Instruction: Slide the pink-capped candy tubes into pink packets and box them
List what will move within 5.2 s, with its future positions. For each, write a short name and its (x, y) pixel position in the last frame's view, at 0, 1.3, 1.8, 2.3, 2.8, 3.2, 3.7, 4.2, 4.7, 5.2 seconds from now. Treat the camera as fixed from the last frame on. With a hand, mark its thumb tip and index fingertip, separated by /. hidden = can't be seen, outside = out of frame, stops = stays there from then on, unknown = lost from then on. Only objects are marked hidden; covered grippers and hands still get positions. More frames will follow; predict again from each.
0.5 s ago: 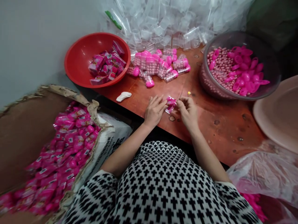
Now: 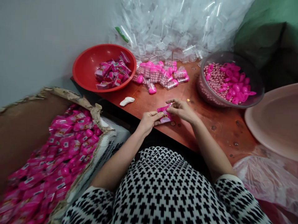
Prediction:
pink printed packet: (164, 114) (154, 105) (157, 102) (162, 102) (161, 104) (99, 111) hidden hidden hidden hidden
pink-capped candy tube: hidden (162, 117) (164, 117) (165, 116) (164, 113) (106, 110) hidden hidden hidden hidden
pink printed packet: hidden (173, 109) (173, 109) (173, 109) (173, 109) (173, 109) (173, 109) (172, 111) (153, 109) (146, 106)
pink-capped candy tube: hidden (164, 85) (164, 85) (164, 85) (164, 85) (164, 85) (164, 85) (164, 85) (163, 84) (166, 108)
left hand: (166, 112)/(164, 115) (153, 102)/(153, 107) (166, 106)/(161, 109) (168, 109)/(165, 113) (168, 110)/(164, 114) (100, 114)/(123, 107) (170, 112)/(170, 107) (170, 110)/(168, 105) (155, 107)/(154, 110) (147, 102)/(147, 105)
right hand: (166, 107)/(167, 103) (160, 118)/(161, 116) (161, 118)/(163, 120) (164, 117)/(165, 120) (167, 117)/(170, 114) (170, 111)/(172, 112) (185, 108)/(185, 112) (170, 109)/(173, 101) (158, 82)/(168, 83) (163, 106)/(167, 97)

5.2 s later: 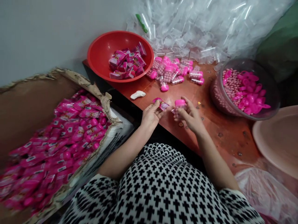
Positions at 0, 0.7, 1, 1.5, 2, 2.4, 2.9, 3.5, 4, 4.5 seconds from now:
pink printed packet: (161, 104) (180, 105) (183, 104) (185, 102) (188, 104) (188, 105) (174, 103) (177, 108) hidden hidden
pink-capped candy tube: (179, 109) (180, 118) (180, 118) (180, 116) (181, 116) (181, 115) (175, 113) (175, 113) hidden hidden
left hand: (160, 99)/(159, 102) (180, 106)/(176, 106) (183, 107)/(178, 114) (187, 109)/(180, 113) (187, 112)/(182, 115) (189, 111)/(182, 115) (176, 108)/(172, 111) (183, 116)/(177, 115) (145, 104)/(146, 96) (178, 112)/(181, 110)
right hand: (177, 106)/(180, 97) (178, 119)/(185, 109) (179, 119)/(186, 106) (180, 116)/(187, 103) (181, 117)/(188, 104) (183, 117)/(187, 105) (179, 119)/(182, 112) (178, 118)/(181, 116) (200, 109)/(198, 112) (194, 112)/(193, 114)

